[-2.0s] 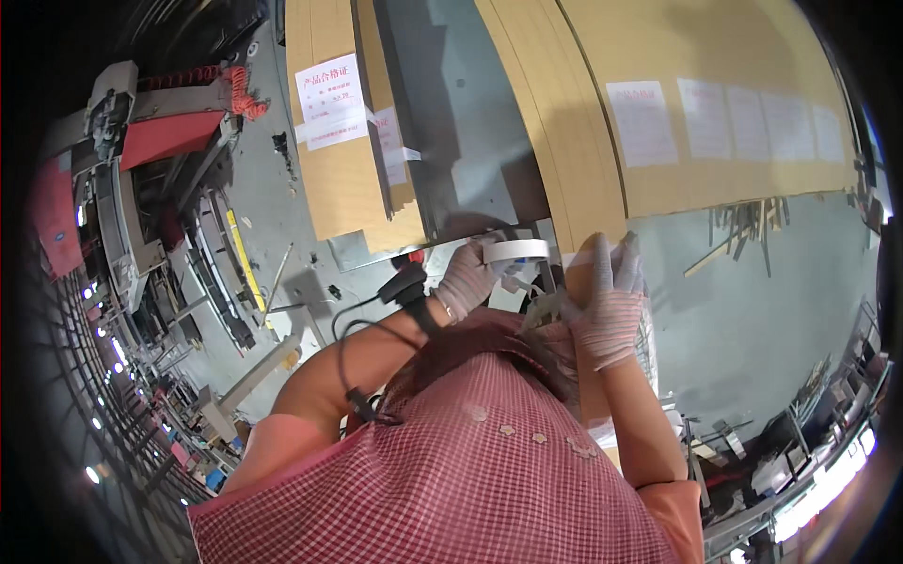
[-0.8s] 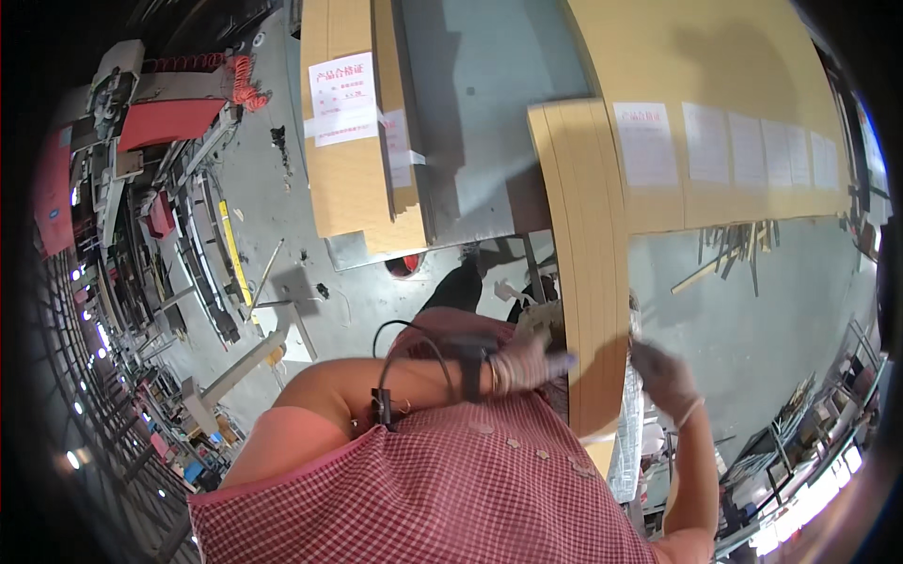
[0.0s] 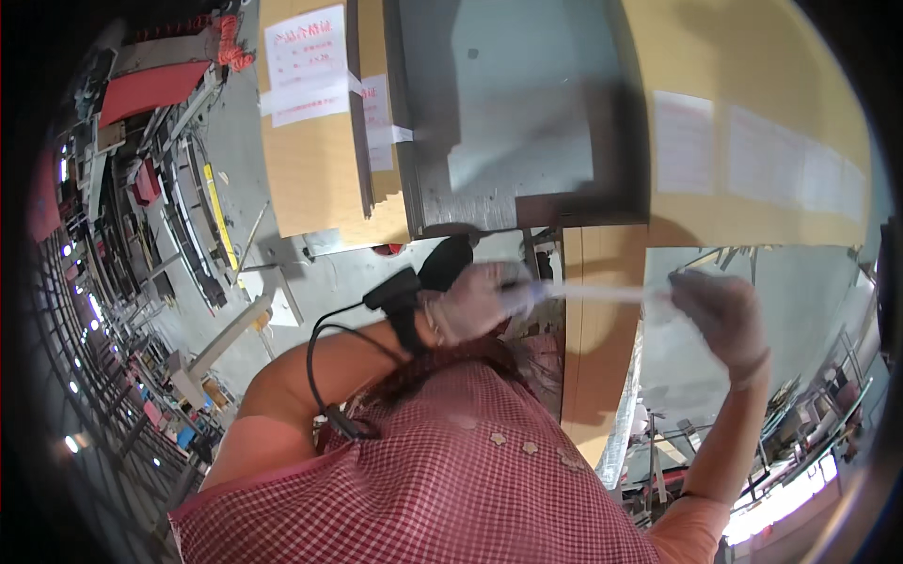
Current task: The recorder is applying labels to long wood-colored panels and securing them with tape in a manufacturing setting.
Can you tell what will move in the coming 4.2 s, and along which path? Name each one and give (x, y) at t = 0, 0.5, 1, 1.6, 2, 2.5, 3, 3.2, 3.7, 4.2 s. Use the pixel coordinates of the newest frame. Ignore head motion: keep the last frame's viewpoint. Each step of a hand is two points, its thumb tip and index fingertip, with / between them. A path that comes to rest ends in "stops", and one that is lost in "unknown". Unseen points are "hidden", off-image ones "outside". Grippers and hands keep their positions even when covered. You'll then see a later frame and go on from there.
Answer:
white tape roll: (606, 277) (565, 259) (593, 296) hidden hidden hidden hidden hidden hidden hidden
labeled bundle of long wood-colored strips: (598, 360) (601, 346) (597, 407) (609, 389) outside outside outside outside stops
labeled bundle of long wood-colored strips: (674, 56) (674, 56) (674, 56) (674, 56) (674, 56) (674, 56) (674, 56) (674, 56) (652, 50) (660, 125)
left hand: (541, 299)/(537, 302) (568, 286)/(579, 274) (584, 294)/(585, 260) (594, 235)/(576, 203) (597, 78)/(591, 43) (482, 27)/outside outside outside (646, 213)/(613, 199) (661, 273)/(645, 262)
right hand: (661, 295)/(660, 270) (616, 313)/(670, 274) (583, 318)/(657, 264) (666, 297)/(668, 281) (671, 325)/(681, 303) (672, 299)/(667, 289) (717, 294)/(722, 275) (695, 250)/(684, 222) (677, 271)/(669, 252) (681, 306)/(678, 281)

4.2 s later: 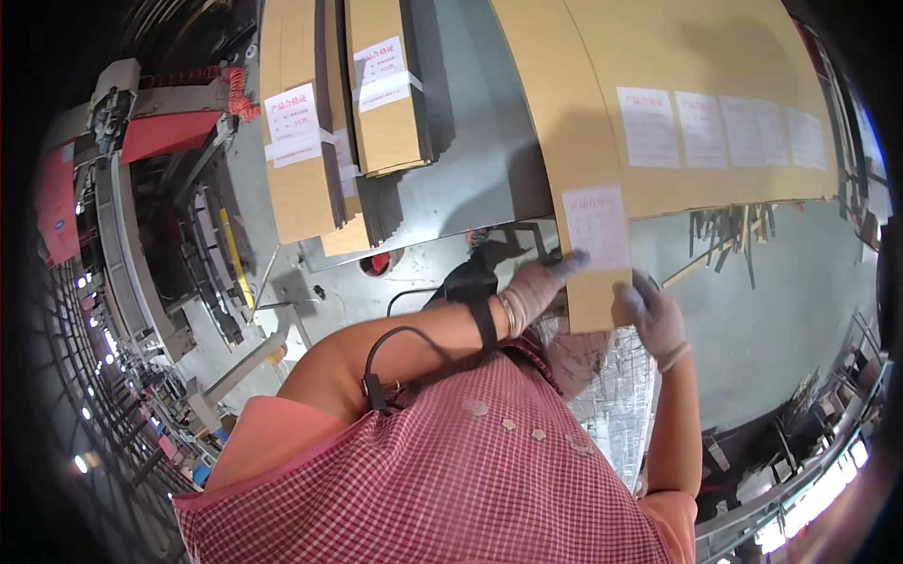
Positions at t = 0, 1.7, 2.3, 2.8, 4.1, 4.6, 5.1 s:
white tape roll: hidden (626, 272) (641, 265) (652, 260) (566, 274) (633, 251) (638, 261)
labeled bundle of long wood-colored strips: (571, 127) (576, 135) (587, 198) (589, 212) (587, 196) (590, 213) (591, 217)
left hand: (589, 253)/(586, 251) (584, 282)/(572, 249) (580, 315)/(561, 296) (547, 278)/(551, 281) (553, 278)/(554, 268) (584, 282)/(577, 247) (560, 221)/(548, 215)
right hand: (624, 284)/(625, 265) (618, 277)/(615, 266) (630, 357)/(631, 337) (632, 272)/(632, 245) (578, 283)/(627, 226) (636, 248)/(633, 241) (631, 257)/(633, 235)

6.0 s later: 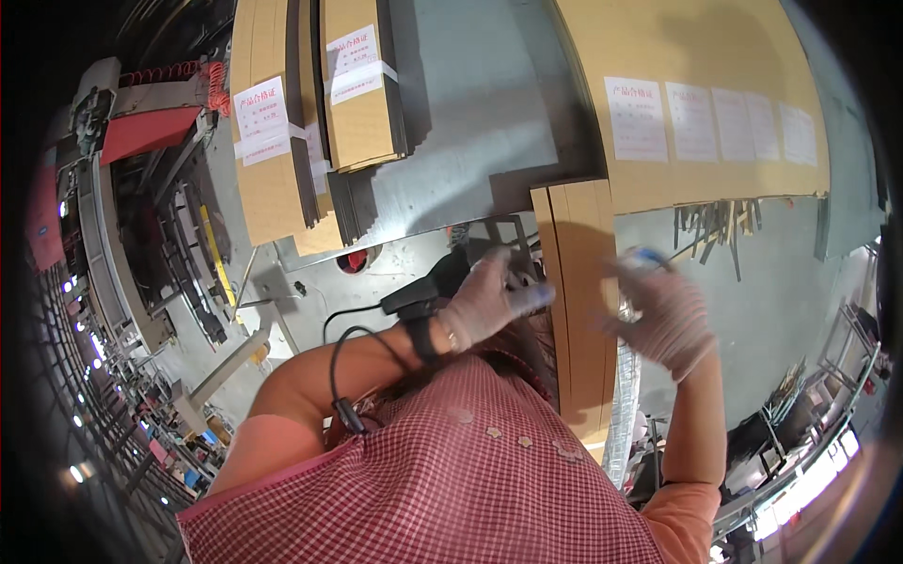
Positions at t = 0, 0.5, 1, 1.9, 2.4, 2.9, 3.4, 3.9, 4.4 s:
white tape roll: (635, 279) (544, 281) (497, 248) hidden hidden hidden hidden hidden hidden
labeled bundle of long wood-colored strips: (586, 338) (586, 338) (592, 306) (582, 322) outside (327, 11) stops
labeled bundle of long wood-colored strips: (621, 39) (621, 39) (621, 39) (621, 39) (621, 39) (621, 39) outside outside (589, 59)
left hand: (550, 301)/(546, 278) (544, 263)/(557, 259) (503, 247)/(510, 238) (574, 275)/(572, 248) outside (428, 13)/outside (594, 117)/(583, 116) (611, 125)/(590, 117) (605, 186)/(585, 196)
right hand: (588, 329)/(589, 276) (624, 242)/(610, 235) (556, 286)/(600, 233) (628, 295)/(627, 278) (466, 225)/(482, 174) (645, 282)/(643, 276) (666, 282)/(668, 275) (640, 197)/(629, 191) (679, 236)/(680, 219)

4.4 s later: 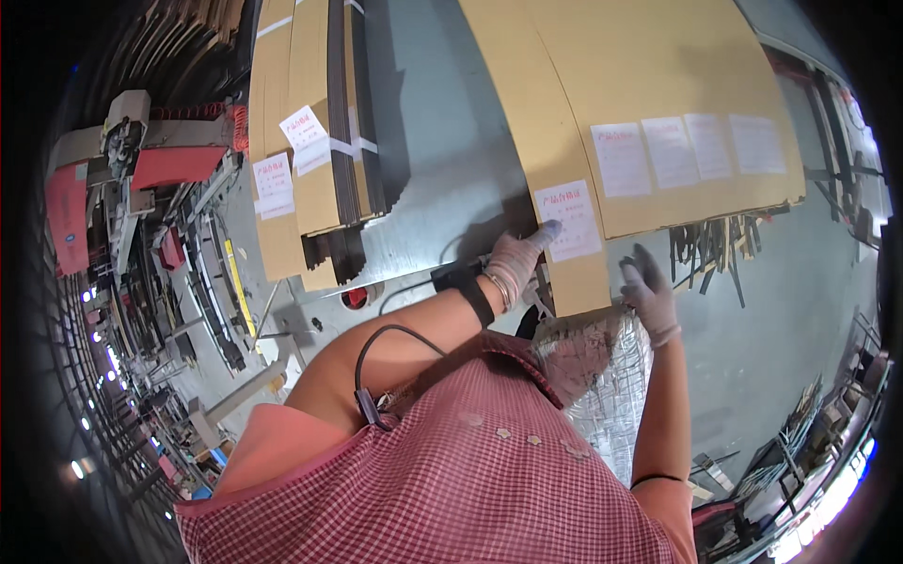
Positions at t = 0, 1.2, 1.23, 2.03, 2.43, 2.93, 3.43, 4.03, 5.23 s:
white tape roll: hidden (627, 279) (627, 280) (626, 289) (600, 311) (562, 342) (630, 291) (573, 290) (577, 340)
labeled bundle of long wood-colored strips: (536, 113) (564, 187) (564, 187) (558, 173) (557, 185) (571, 236) stops
left hand: (553, 228)/(543, 238) (560, 302)/(571, 297) (558, 304)/(568, 299) (567, 314)/(565, 280) (553, 247)/(529, 243) (540, 357)/(543, 353) (565, 306)/(567, 289) (564, 307)/(567, 286) (552, 372)/(551, 363)
right hand: (630, 267)/(638, 250) (612, 281)/(614, 258) (613, 282)/(625, 255) (617, 275)/(615, 271) (616, 320)/(621, 295) (567, 368)/(559, 342) (617, 269)/(621, 255) (563, 299)/(602, 244) (578, 362)/(567, 337)

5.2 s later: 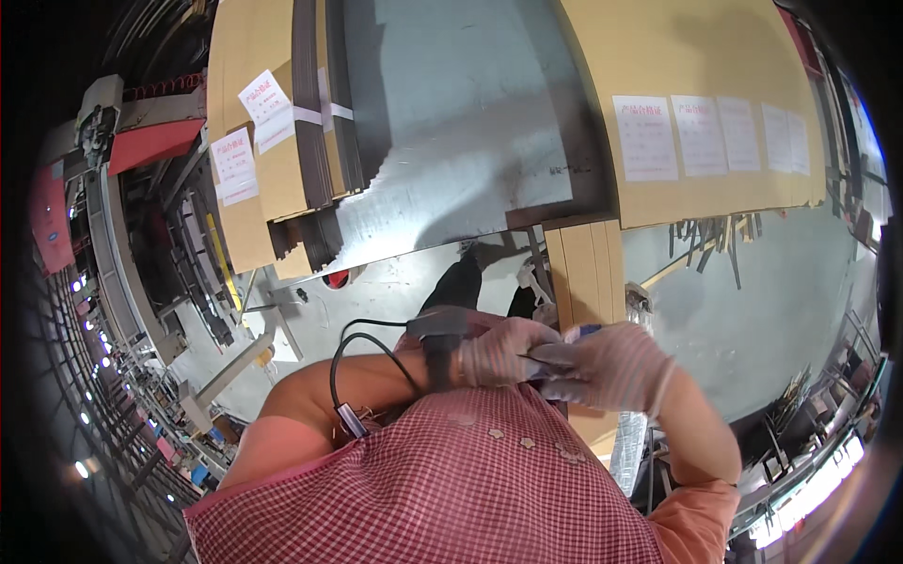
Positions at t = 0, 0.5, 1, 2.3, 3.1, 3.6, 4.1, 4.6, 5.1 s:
white tape roll: (581, 343) (570, 319) (559, 298) hidden hidden hidden hidden (656, 306) (627, 286)
labeled bundle of long wood-colored strips: (593, 317) (593, 317) (585, 328) outside (368, 25) stops
labeled bundle of long wood-colored strips: (625, 49) (625, 49) (625, 49) (625, 49) outside (622, 10) (629, 71) (645, 123) (645, 123)
left hand: (551, 373)/(550, 361) (569, 290)/(579, 273) (542, 296)/(540, 281) (521, 113)/(495, 90) (589, 146)/(569, 136) (616, 154)/(601, 154) (629, 221)/(613, 235) (623, 336)/(616, 318) (606, 272)/(614, 260)
right hand: (582, 367)/(570, 338) (620, 265)/(615, 252) (563, 296)/(616, 239) (662, 309)/(671, 285) (681, 260)/(691, 246) (643, 229)/(646, 211) (673, 253)/(663, 237) (643, 374)/(631, 335) (665, 250)/(639, 240)

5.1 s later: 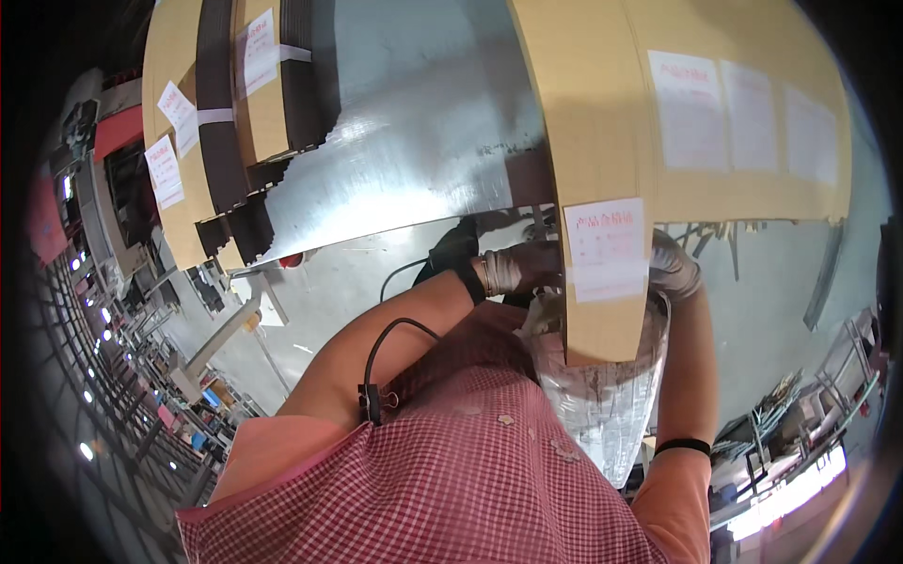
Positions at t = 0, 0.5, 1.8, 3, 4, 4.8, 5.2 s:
white tape roll: (568, 302) (550, 274) (600, 326) (590, 274) hidden (630, 333) hidden
labeled bundle of long wood-colored strips: (593, 120) (581, 91) (603, 199) (603, 199) (604, 312) (611, 344) (611, 344)
left hand: (569, 263)/(583, 248) (548, 288)/(542, 266) (559, 354)/(552, 343) (573, 285)/(577, 251) (583, 342)/(573, 289) (543, 350)/(537, 347) (570, 280)/(587, 267)
right hand: (638, 250)/(610, 232) (566, 298)/(622, 241) (604, 372)/(604, 334) (563, 315)/(610, 238) (636, 360)/(644, 325) (626, 350)/(626, 326) (643, 247)/(633, 232)

